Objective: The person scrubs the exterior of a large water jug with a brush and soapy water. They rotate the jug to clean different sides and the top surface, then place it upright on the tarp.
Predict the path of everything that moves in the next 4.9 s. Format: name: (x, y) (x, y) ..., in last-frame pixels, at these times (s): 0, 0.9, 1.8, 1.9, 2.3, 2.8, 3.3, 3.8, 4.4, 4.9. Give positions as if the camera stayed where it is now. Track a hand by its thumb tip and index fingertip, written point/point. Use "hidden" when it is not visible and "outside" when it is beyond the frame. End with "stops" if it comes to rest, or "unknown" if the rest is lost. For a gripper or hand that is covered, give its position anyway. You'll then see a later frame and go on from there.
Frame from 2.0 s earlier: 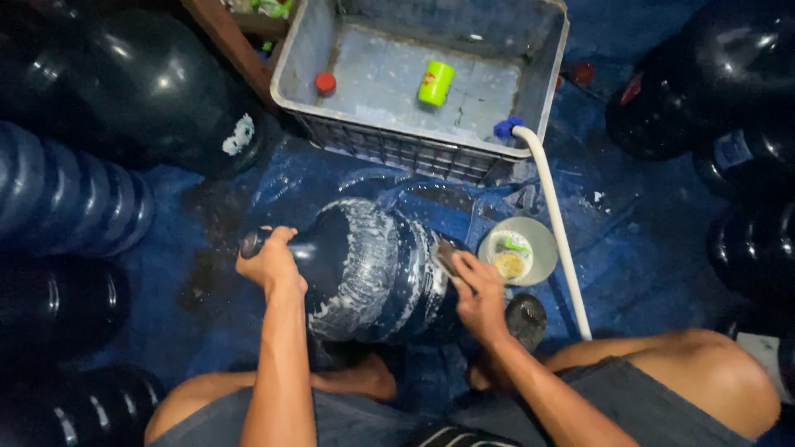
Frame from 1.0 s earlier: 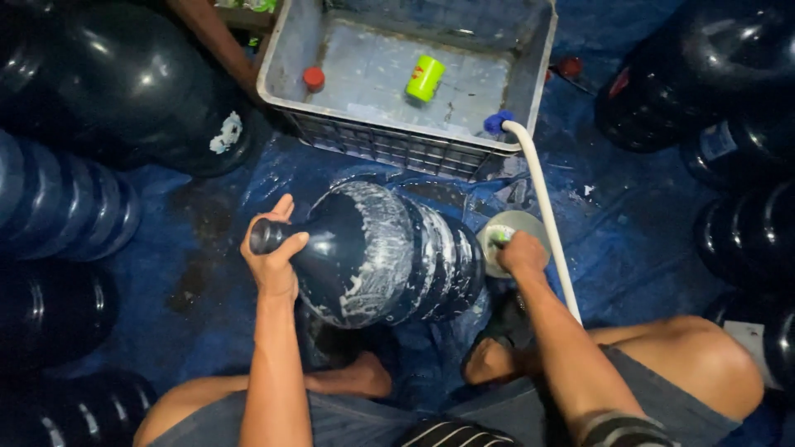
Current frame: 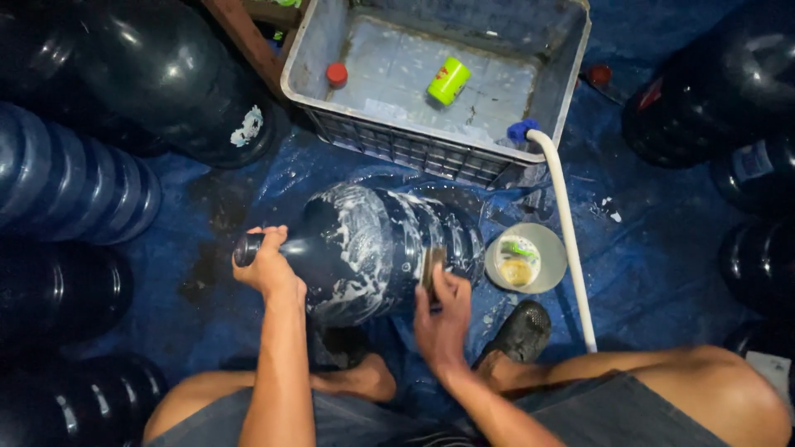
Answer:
soapy blue water jug: (373, 253) (376, 266) (378, 273) (379, 272) (379, 263) (377, 257) (377, 252) (376, 253) (374, 256) (376, 260)
scrub brush: (434, 269) (448, 262) (447, 249) (458, 251) (442, 262) (441, 273) (435, 261) (410, 292) (408, 282) (438, 265)
left hand: (280, 230)/(260, 234) (309, 237)/(287, 230) (315, 246)/(292, 232) (315, 243)/(292, 231) (301, 237)/(279, 234) (292, 234)/(272, 237) (293, 231)/(274, 240) (285, 235)/(275, 239) (295, 236)/(273, 239) (293, 239)/(272, 247)
right hand: (422, 289)/(437, 264) (452, 282)/(457, 254) (464, 268)/(454, 242) (470, 267)/(464, 241) (455, 278)/(446, 261) (460, 285)/(447, 273) (454, 278)/(440, 262) (405, 314)/(418, 285) (396, 304)/(411, 272) (433, 283)/(447, 255)

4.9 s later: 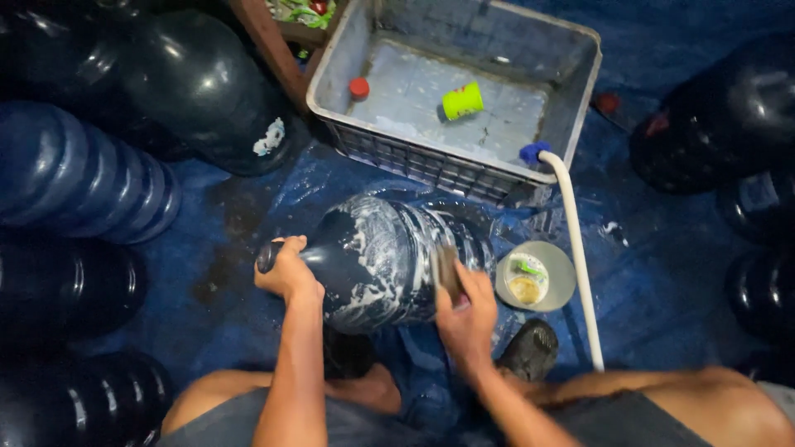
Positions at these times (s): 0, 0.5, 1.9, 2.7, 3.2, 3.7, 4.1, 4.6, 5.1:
soapy blue water jug: (388, 263) (397, 282) (399, 300) (397, 292) (395, 294) (389, 282) (374, 289) stops
scrub brush: (447, 271) (447, 236) (431, 226) (443, 244) (529, 273) (519, 281) (516, 263) (456, 303) (452, 318)
left hand: (310, 239)/(289, 246) (334, 250)/(319, 240) (361, 272)/(344, 252) (336, 266)/(319, 244) (333, 270)/(315, 245) (305, 273)/(283, 248) (294, 251)/(267, 256) (300, 249)/(262, 253) (296, 249)/(265, 248)
right hand: (441, 288)/(456, 261) (454, 236)/(450, 248) (433, 226)/(436, 229) (445, 252)/(441, 234) (526, 281)/(536, 277) (529, 284)/(529, 284) (516, 269)/(520, 265) (448, 314)/(462, 292) (442, 326)/(454, 308)

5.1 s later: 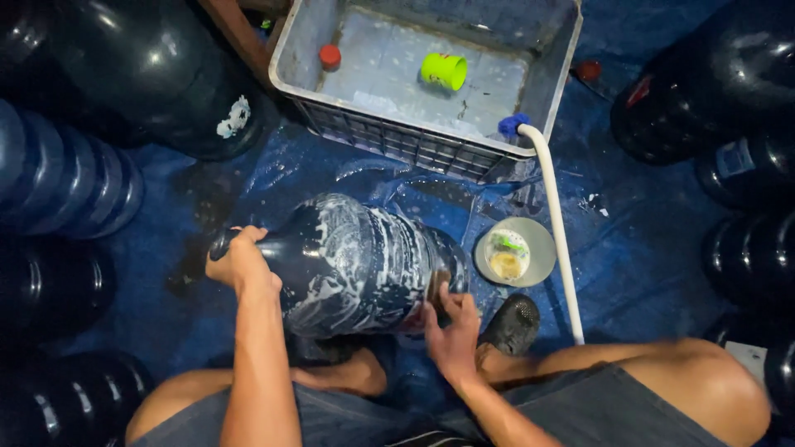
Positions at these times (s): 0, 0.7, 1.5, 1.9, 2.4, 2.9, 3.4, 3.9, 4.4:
soapy blue water jug: (353, 266) (356, 273) (360, 280) (358, 279) (356, 275) (350, 270) (353, 279) (365, 250) (363, 260)
scrub brush: (439, 293) (432, 263) (453, 258) (458, 264) (455, 265) (431, 262) (436, 281) (465, 253) (432, 259)
left hand: (273, 230)/(240, 230) (276, 234)/(241, 234) (282, 235)/(253, 233) (268, 228)/(240, 229) (261, 236)/(227, 246) (260, 240)/(217, 259) (264, 231)/(221, 257) (286, 220)/(249, 220) (270, 229)/(229, 242)
right hand: (429, 302)/(441, 283) (443, 280)/(436, 261) (459, 270)/(454, 251) (456, 277)/(460, 257) (452, 272)/(462, 257) (425, 278)/(435, 256) (440, 301)/(440, 274) (463, 275)/(467, 249) (436, 283)/(434, 261)

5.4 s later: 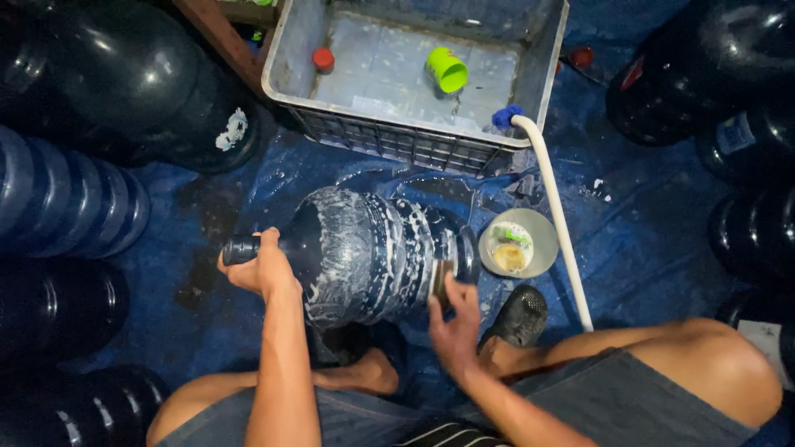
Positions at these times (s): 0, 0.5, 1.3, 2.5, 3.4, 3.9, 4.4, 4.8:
soapy blue water jug: (365, 256) (366, 265) (368, 266) (364, 277) (375, 284) (363, 281) (363, 253) (362, 259)
scrub brush: (442, 282) (437, 229) (432, 259) (466, 252) (433, 244) (453, 289) (455, 264) (436, 266)
left hand: (269, 232)/(230, 244) (288, 234)/(251, 239) (288, 232)/(254, 232) (269, 233)/(234, 262) (298, 240)/(258, 241) (289, 245)/(250, 253) (290, 223)/(242, 213) (279, 225)/(242, 228)
right hand: (433, 298)/(448, 273) (439, 237)/(441, 223) (444, 278)/(436, 259) (463, 262)/(477, 244) (437, 241)/(446, 244) (448, 306)/(460, 279) (454, 280)/(459, 248) (438, 286)/(436, 263)

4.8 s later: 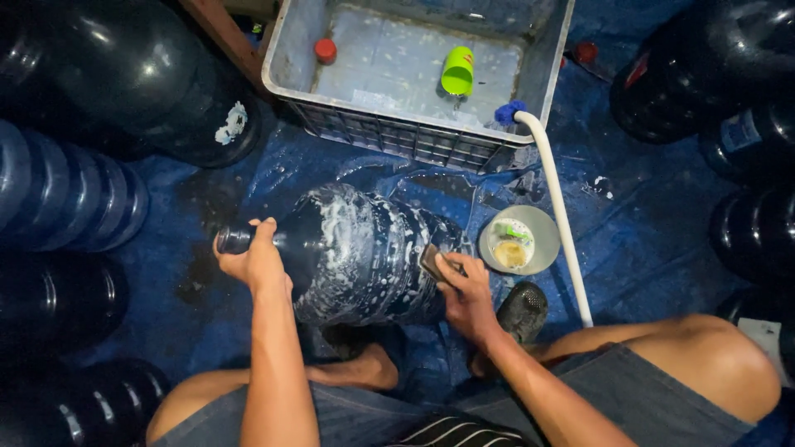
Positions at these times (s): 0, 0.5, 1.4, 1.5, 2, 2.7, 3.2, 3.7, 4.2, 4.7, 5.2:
soapy blue water jug: (360, 255) (362, 256) (354, 258) (354, 260) (355, 259) (363, 269) (360, 271) (355, 267) (353, 265) (358, 270) (358, 273)
scrub brush: (435, 262) (460, 245) (508, 233) (502, 236) (497, 233) (435, 236) (443, 259) (437, 283) (433, 281) (445, 248) (422, 253)
left hand: (277, 220)/(240, 222) (275, 224)/(235, 228) (262, 234)/(225, 246) (263, 234)/(226, 245) (270, 224)/(236, 231) (289, 231)/(251, 232) (277, 227)/(231, 236) (252, 235)/(215, 248) (260, 231)/(217, 256) (266, 236)/(222, 245) (276, 235)/(234, 240)
right hand: (437, 282)/(435, 258) (467, 257)/(464, 233) (506, 244)/(517, 238) (500, 244)/(516, 240) (495, 245)/(500, 236) (433, 241)/(437, 232) (437, 274)/(447, 255) (426, 306)/(436, 282) (427, 302)/(435, 278) (454, 262)/(446, 240) (436, 271)/(424, 251)

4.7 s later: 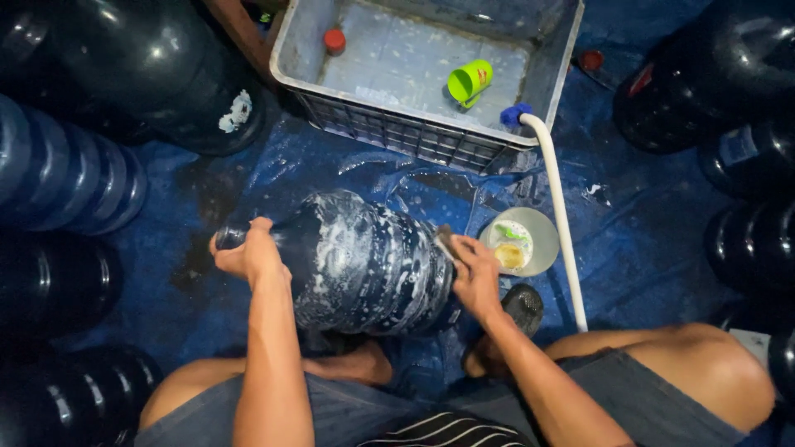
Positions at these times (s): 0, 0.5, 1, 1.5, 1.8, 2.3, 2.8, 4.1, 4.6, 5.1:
scrub brush: (448, 245) (425, 248) (459, 252) (497, 232) (441, 253) (422, 279) (452, 252) (421, 275) (424, 240) (539, 219)
left hand: (270, 224)/(225, 231) (281, 224)/(238, 227) (288, 218)/(249, 219) (312, 227)/(283, 205) (284, 214)/(243, 217) (279, 221)/(231, 226) (282, 220)/(238, 220) (281, 223)/(237, 227) (285, 222)/(242, 223) (250, 220)/(224, 219)
right hand: (456, 259)/(450, 237) (438, 267)/(428, 247) (468, 261)/(458, 239) (497, 246)/(506, 224) (454, 270)/(449, 247) (443, 298)/(417, 278) (463, 264)/(454, 239) (409, 297)/(424, 267) (422, 254)/(426, 233) (543, 224)/(545, 208)

